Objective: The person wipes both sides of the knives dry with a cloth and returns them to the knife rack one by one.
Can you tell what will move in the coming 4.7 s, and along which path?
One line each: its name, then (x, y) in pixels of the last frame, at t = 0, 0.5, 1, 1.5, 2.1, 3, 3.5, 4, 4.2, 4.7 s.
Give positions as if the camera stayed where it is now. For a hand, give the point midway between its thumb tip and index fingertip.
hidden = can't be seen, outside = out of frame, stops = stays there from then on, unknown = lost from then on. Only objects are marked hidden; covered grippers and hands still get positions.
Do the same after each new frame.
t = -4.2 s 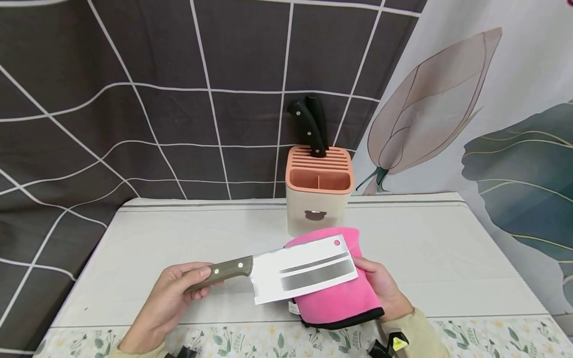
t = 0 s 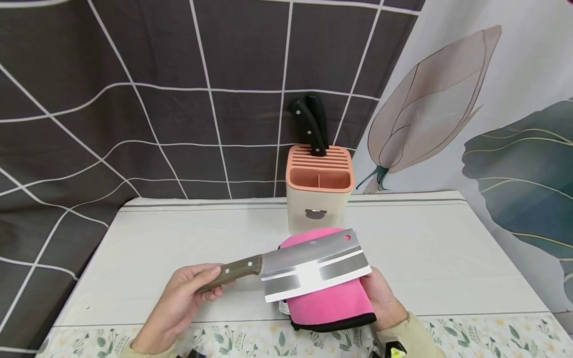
steel cleaver with olive wooden handle: (286, 270) (283, 268) (278, 267) (275, 266) (273, 266) (264, 271) (243, 292) (215, 250) (208, 223) (203, 171)
pink cloth with black trim: hidden hidden hidden (346, 278) (356, 269) (381, 248) (400, 243) (419, 238) (418, 235) (429, 212)
left hand: (227, 270) (223, 269) (218, 267) (215, 266) (212, 264) (200, 265) (182, 260) (148, 215) (136, 194) (117, 128)

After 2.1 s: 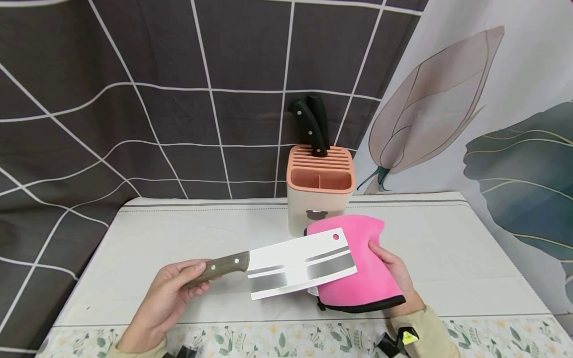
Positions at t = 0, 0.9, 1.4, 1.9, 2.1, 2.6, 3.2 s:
steel cleaver with olive wooden handle: (274, 266) (265, 272) (243, 293) (216, 251) (209, 224) (203, 172) (242, 117)
pink cloth with black trim: (356, 271) (381, 249) (401, 244) (420, 239) (419, 236) (430, 213) (418, 194)
left hand: (212, 265) (200, 266) (183, 261) (148, 215) (137, 195) (118, 128) (170, 61)
right hand: (366, 245) (402, 231) unknown

